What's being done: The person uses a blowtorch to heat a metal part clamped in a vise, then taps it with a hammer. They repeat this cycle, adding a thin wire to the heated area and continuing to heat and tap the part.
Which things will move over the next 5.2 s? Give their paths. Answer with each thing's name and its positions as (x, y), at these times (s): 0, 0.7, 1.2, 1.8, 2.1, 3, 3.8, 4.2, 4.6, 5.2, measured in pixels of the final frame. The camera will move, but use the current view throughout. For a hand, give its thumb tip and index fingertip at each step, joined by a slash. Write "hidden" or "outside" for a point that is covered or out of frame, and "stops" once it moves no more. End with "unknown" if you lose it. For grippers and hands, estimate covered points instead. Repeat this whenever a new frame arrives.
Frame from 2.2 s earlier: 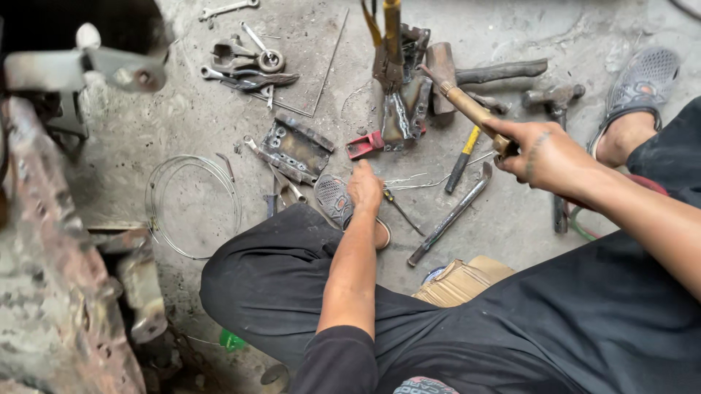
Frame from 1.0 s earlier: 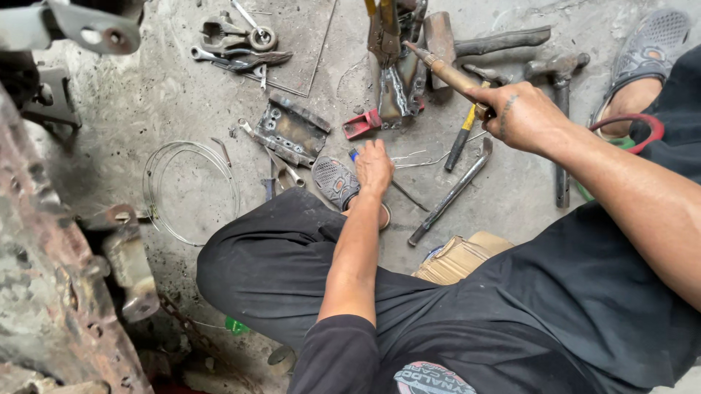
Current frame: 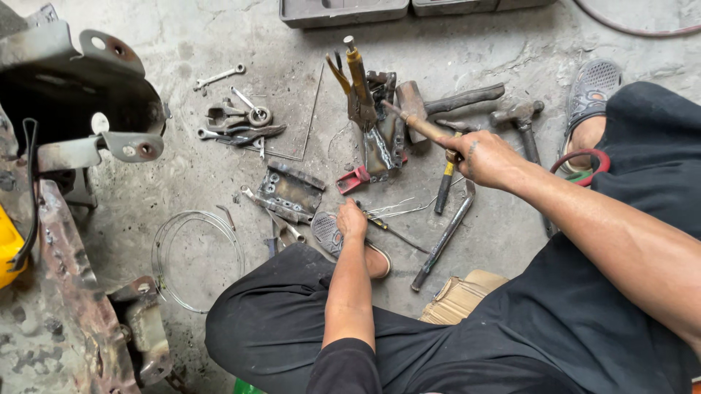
brass gas torch: (430, 131) (494, 130) (485, 163) (505, 141) (566, 125) (542, 114) (545, 93) (595, 84) (507, 106) (429, 123)
blue lighter: hidden (341, 143) (325, 128) (397, 159) (423, 234) stops
bunch of thin bent wires: (400, 209) (400, 209) (400, 209) (400, 209) (400, 209) (402, 205) (422, 211) (419, 200) (413, 193) (385, 169)
left hand: (362, 209)/(352, 201) (334, 131)/(337, 120) (292, 100)/(331, 104) (406, 156)/(401, 160) (416, 227)/(414, 218) (388, 195)/(388, 197) (440, 211)/(440, 204) (427, 193)/(437, 191) (410, 181)/(421, 179) (384, 175)/(393, 172)
right hand: (465, 166)/(437, 143) (536, 196)/(525, 145) (553, 230)/(528, 182) (557, 219)/(544, 166) (588, 197)/(599, 140) (584, 173)/(585, 181) (590, 152)/(571, 128) (627, 167)/(610, 110) (529, 147)/(528, 102) (443, 157)/(435, 129)

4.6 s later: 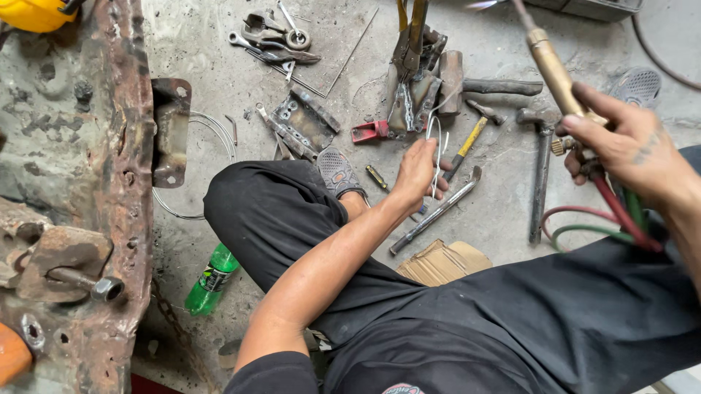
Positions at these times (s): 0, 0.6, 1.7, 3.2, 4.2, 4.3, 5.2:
brass gas torch: (556, 81) (471, 86) stops
bunch of thin bent wires: (436, 142) (410, 127) stops
left hand: (431, 141)/(440, 145) (403, 134)/(412, 136) (404, 129)/(411, 127) stops
right hand: (564, 123)/(575, 86) (473, 121)/(473, 96) (477, 121)/(474, 99) (494, 136)/(479, 103) (492, 136)/(476, 101) (493, 136)/(475, 100) (488, 131)/(473, 97)

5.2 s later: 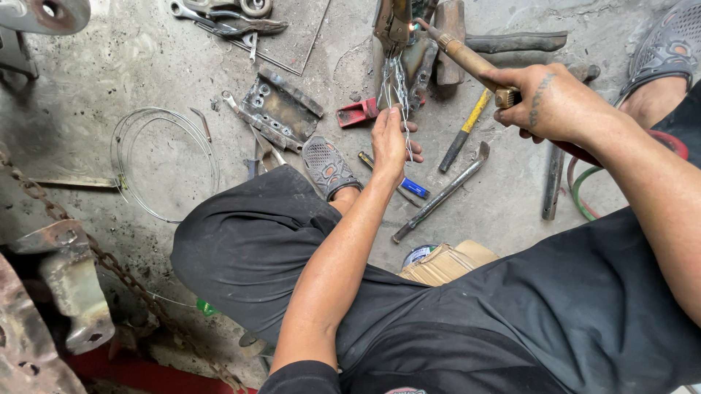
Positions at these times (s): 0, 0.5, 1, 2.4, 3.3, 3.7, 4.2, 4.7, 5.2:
right hand: (500, 118)/(481, 71) (493, 119)/(477, 73) (491, 123)/(476, 75) (490, 124)/(471, 80) (504, 121)/(484, 76) (504, 120)/(487, 75) (501, 117)/(484, 77) (491, 120)/(488, 74) (494, 111)/(493, 84)

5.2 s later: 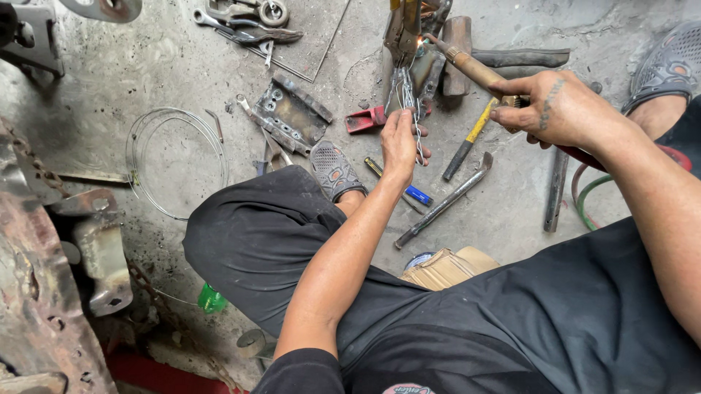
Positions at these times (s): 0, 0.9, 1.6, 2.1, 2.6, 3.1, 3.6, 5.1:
bunch of thin bent wires: (412, 112) (414, 113) (415, 112) (414, 112) (414, 113) (408, 115) (413, 129) (416, 130)
left hand: (404, 113)/(414, 110) (406, 112)/(418, 110) (406, 111)/(418, 110) (406, 111)/(419, 110) (407, 112)/(416, 110) (416, 119)/(414, 111) (428, 137)/(416, 124) (435, 142)/(410, 124)
right hand: (495, 116)/(494, 92) (496, 116)/(496, 84) (497, 117)/(496, 86) (496, 118)/(497, 86) (496, 118)/(496, 85) (496, 118)/(491, 87) (490, 118)/(487, 86) (483, 120)/(480, 86)

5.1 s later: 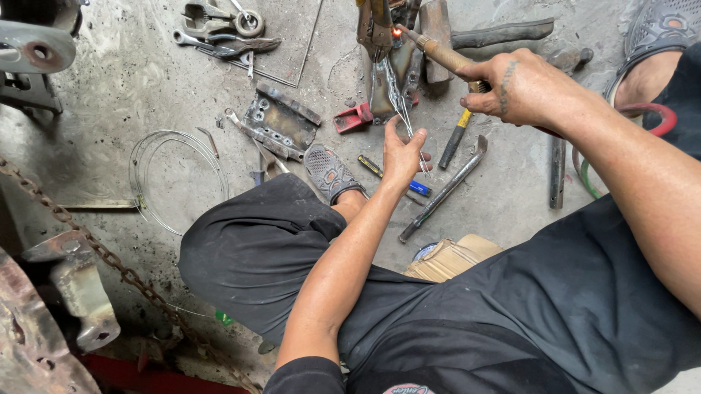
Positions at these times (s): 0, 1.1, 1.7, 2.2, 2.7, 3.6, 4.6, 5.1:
brass gas torch: (451, 61) (449, 62) (448, 62) (444, 67) (450, 67) (449, 82) (447, 86) (443, 84)
bunch of thin bent wires: (405, 121) (413, 126) (435, 150) (425, 151) (428, 147) (416, 149) stops
left hand: (424, 132)/(398, 115) (433, 143)/(410, 127) (440, 173)/(426, 156) (425, 177)/(410, 151) (419, 179)/(408, 145) (464, 197)/(462, 166) (448, 262)/(456, 224) (441, 254)/(451, 224)
right hand: (466, 105)/(459, 70) (464, 108)/(457, 74) (463, 109)/(457, 74) (458, 116)/(453, 80) (465, 116)/(460, 78) (460, 130)/(453, 100) (474, 130)/(453, 101) (473, 131)/(453, 101)

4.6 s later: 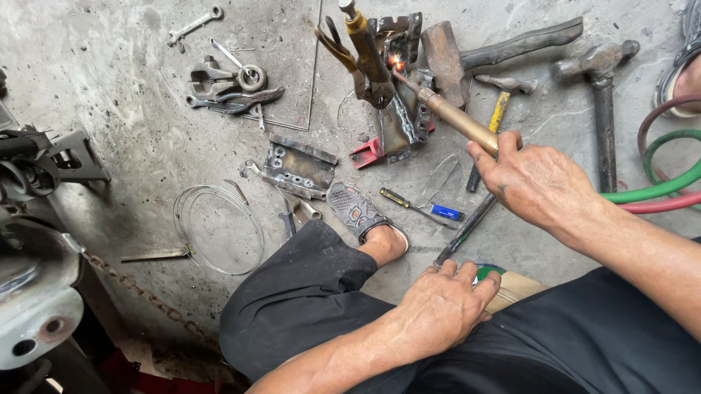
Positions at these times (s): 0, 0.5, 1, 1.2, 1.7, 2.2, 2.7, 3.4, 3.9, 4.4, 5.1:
brass gas torch: (464, 124) (459, 124) (461, 125) (458, 123) (456, 122) (466, 128) (467, 130) (465, 131) (453, 123) stops
left hand: (489, 321)/(493, 277) (480, 312)/(488, 276) (476, 307)/(490, 275) (476, 307)/(490, 275) (471, 307)/(488, 275) (473, 304)/(490, 270) stops
right hand: (501, 169)/(473, 138) (500, 172)/(473, 140) (501, 174)/(476, 143) (499, 171)/(473, 141) (493, 167)/(470, 138) (503, 175)/(480, 143) (506, 175)/(480, 143) (498, 173)/(475, 143) (480, 158)/(462, 134) (471, 158)/(457, 138) (482, 162)/(461, 137)

